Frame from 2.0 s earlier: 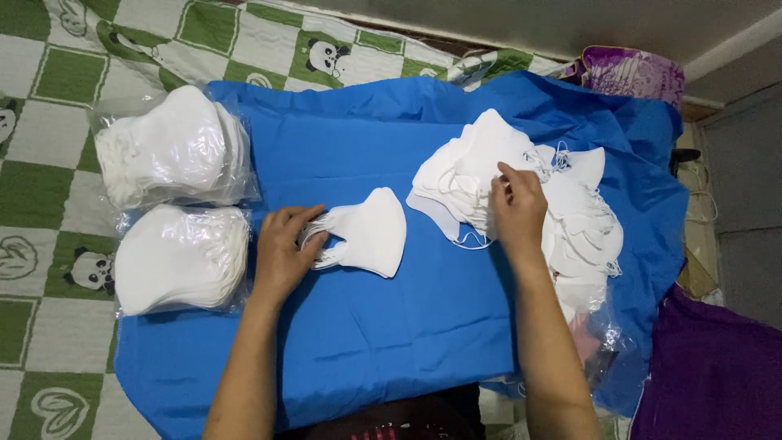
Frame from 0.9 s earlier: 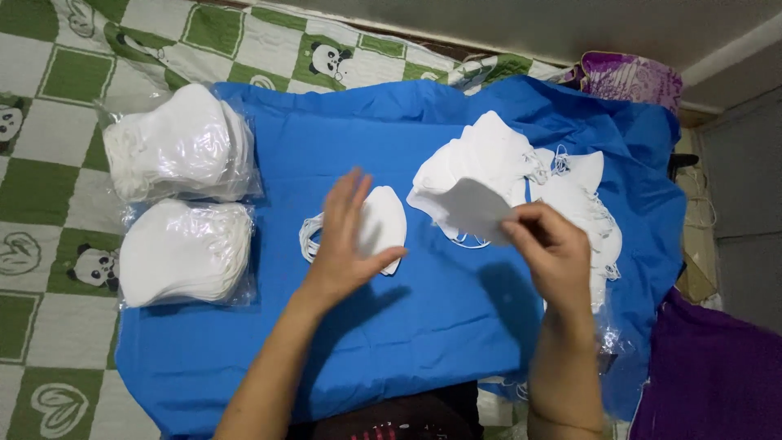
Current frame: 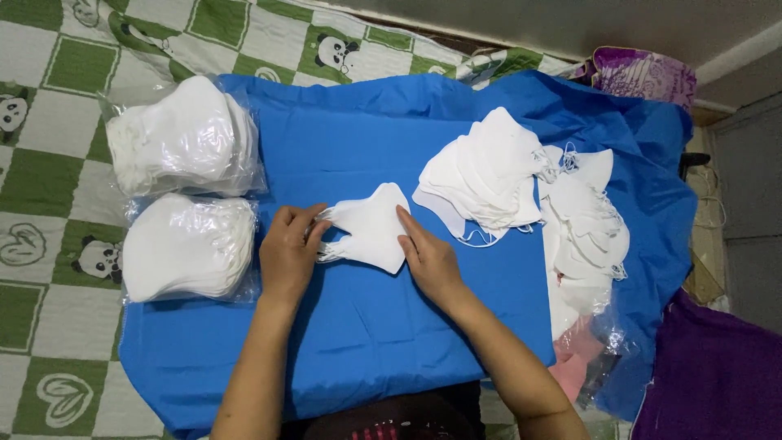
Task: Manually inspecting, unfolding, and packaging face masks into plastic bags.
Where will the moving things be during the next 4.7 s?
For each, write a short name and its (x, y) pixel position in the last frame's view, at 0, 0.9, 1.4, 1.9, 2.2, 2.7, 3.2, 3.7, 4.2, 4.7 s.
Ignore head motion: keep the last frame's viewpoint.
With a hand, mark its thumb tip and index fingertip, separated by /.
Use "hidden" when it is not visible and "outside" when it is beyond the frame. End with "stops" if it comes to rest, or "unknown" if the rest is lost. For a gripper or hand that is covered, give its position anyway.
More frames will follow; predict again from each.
white face mask: (499, 165) (502, 157) (514, 160) (660, 169) (518, 217) (394, 233) (375, 226) stops
left hand: (329, 222)/(324, 211) (329, 214)/(321, 201) (330, 215)/(323, 203) (324, 215)/(315, 199) (369, 234)/(362, 195) (340, 235)/(339, 214) (324, 233)/(323, 212) (337, 224)/(322, 205) stops
right hand: (401, 238)/(399, 208) (487, 177)/(501, 166) (544, 172)/(540, 167) (665, 206)/(703, 167) (555, 241)/(563, 213) (424, 249)/(425, 226) (402, 236)/(396, 217) (470, 198)/(470, 187) (485, 171)/(496, 166) (526, 153)/(526, 154)

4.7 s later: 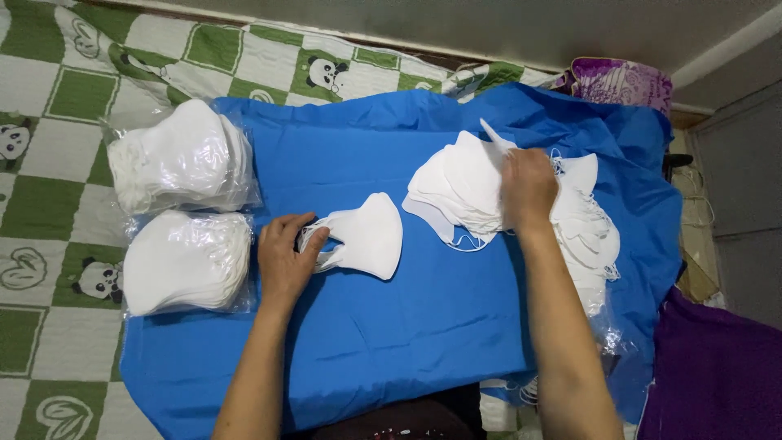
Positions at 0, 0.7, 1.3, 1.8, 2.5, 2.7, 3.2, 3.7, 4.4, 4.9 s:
white face mask: (501, 147) (397, 236) (368, 239) (367, 237) (369, 236) (369, 236) (369, 236) hidden hidden hidden
white face mask: hidden (485, 171) (485, 171) (485, 171) (485, 161) (491, 159) (477, 191) (375, 242) (367, 239) (367, 240)
left hand: (330, 231)/(314, 217) (364, 250)/(359, 227) (318, 243)/(313, 225) (321, 244)/(314, 218) (333, 234)/(315, 212) (334, 235)/(315, 213) (387, 256)/(351, 196) (322, 241)/(322, 224) (318, 247)/(319, 225) (324, 233)/(306, 214)
right hand: (511, 158)/(511, 159) (423, 262)/(440, 217) (391, 252)/(392, 224) (398, 245)/(401, 221) (465, 180)/(479, 180) (487, 176)/(491, 162) (509, 213)/(508, 213) (409, 252)/(413, 218) (394, 256)/(389, 233) (466, 196)/(474, 183)

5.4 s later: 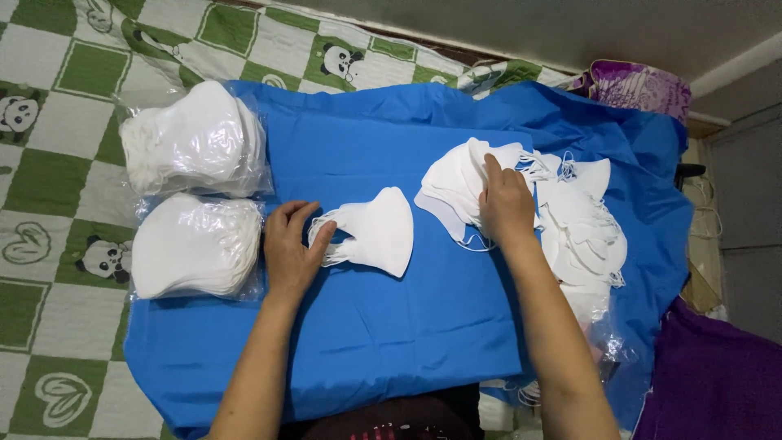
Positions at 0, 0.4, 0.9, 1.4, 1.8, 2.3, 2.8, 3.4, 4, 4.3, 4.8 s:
white face mask: (491, 169) (549, 159) (403, 240) (376, 237) (380, 234) (376, 229) (376, 229) (376, 229) (376, 229) (376, 229) hidden
white face mask: hidden hidden (492, 181) (492, 181) (492, 181) (492, 181) (488, 171) (492, 169) (533, 212) (416, 258) (373, 236)
left hand: (336, 223)/(319, 206) (334, 225)/(311, 199) (359, 244)/(357, 217) (328, 236)/(326, 215) (335, 241)/(331, 210) (341, 228)/(328, 204) (344, 229)/(329, 207) (344, 229)/(328, 208) (368, 243)/(345, 191) (379, 267)/(379, 231) (331, 236)/(324, 213)
right hand: (489, 190)/(489, 160) (560, 179)/(562, 167) (439, 248)/(450, 210) (403, 246)/(407, 217) (410, 241)/(414, 215) (476, 197)/(487, 185) (472, 187)/(484, 185) (489, 186)/(494, 167) (552, 223)/(570, 209) (455, 251)/(472, 217) (407, 236)/(406, 209)

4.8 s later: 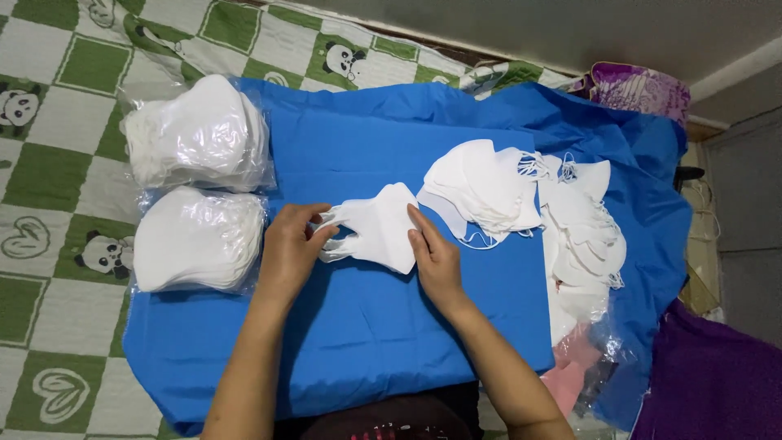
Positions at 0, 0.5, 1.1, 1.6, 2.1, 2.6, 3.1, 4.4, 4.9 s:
white face mask: (492, 180) (492, 180) (496, 176) (519, 173) (443, 238) (380, 233) (384, 230) (370, 229) (370, 229)
left hand: (336, 231)/(329, 209) (333, 234)/(335, 215) (340, 221)/(325, 201) (345, 225)/(326, 201) (395, 258)/(393, 220) (336, 230)/(332, 210) (336, 232)/(335, 215) (344, 229)/(329, 207) (345, 231)/(329, 208)
right hand: (412, 231)/(411, 205) (405, 240)/(405, 214) (473, 196)/(484, 182) (535, 187)/(534, 179) (489, 243)/(500, 212) (415, 242)/(409, 217) (413, 243)/(404, 221) (468, 176)/(457, 156) (468, 178)/(463, 152)

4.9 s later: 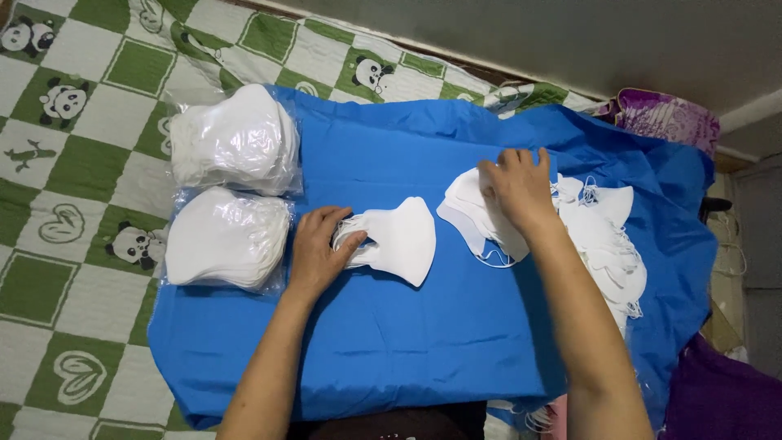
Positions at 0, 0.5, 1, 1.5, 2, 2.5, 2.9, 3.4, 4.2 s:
white face mask: (495, 189) (594, 211) (436, 251) (419, 249) (398, 238) stops
white face mask: hidden (486, 190) (486, 190) (486, 190) (486, 190) (486, 190) (482, 189) (500, 186) (539, 184)
left hand: (366, 236)/(351, 213) (372, 245)/(355, 210) (379, 254)/(378, 228) (356, 249)/(354, 233) (345, 239)/(343, 211) (359, 245)/(364, 217) (370, 246)/(362, 215) stops
right hand: (489, 192)/(486, 166) (578, 228)/(575, 210) (473, 251)/(486, 220) (455, 247)/(467, 219) (424, 241)/(422, 220) (456, 227)/(452, 210) (498, 192)/(484, 163) (495, 189)/(487, 167) (558, 179)/(561, 162)

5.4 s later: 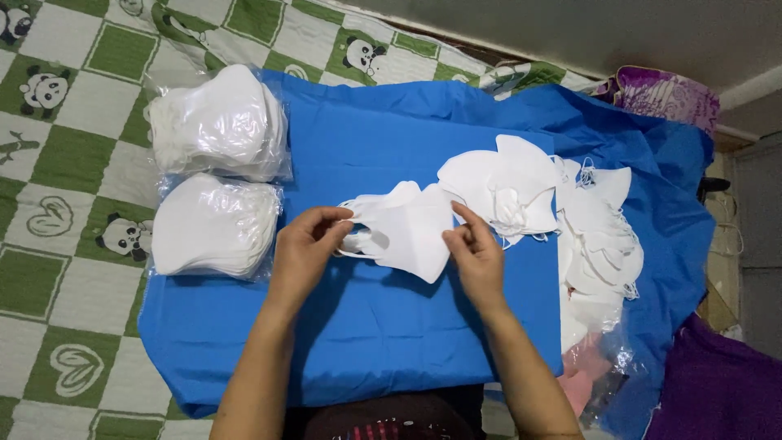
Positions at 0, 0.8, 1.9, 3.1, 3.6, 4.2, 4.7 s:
white face mask: (411, 232) (394, 224) (395, 225) hidden hidden hidden hidden
white face mask: (523, 167) (523, 167) (532, 164) (392, 224) (395, 225) hidden hidden
stack of white face masks: (386, 205) (386, 205) (386, 205) (386, 205) (404, 225) (422, 238) (449, 265)
left hand: (354, 230)/(352, 218) (344, 224)/(347, 207) (349, 216)/(337, 194) (344, 222)/(346, 209) (359, 226)/(350, 194) (391, 245)/(386, 220) (406, 261)/(397, 217)
right hand: (450, 233)/(457, 206) (420, 229)/(416, 210) (544, 161)/(551, 158) (413, 232)/(414, 209) (412, 234)/(411, 210) (410, 245)/(449, 201) (406, 271)/(438, 218)

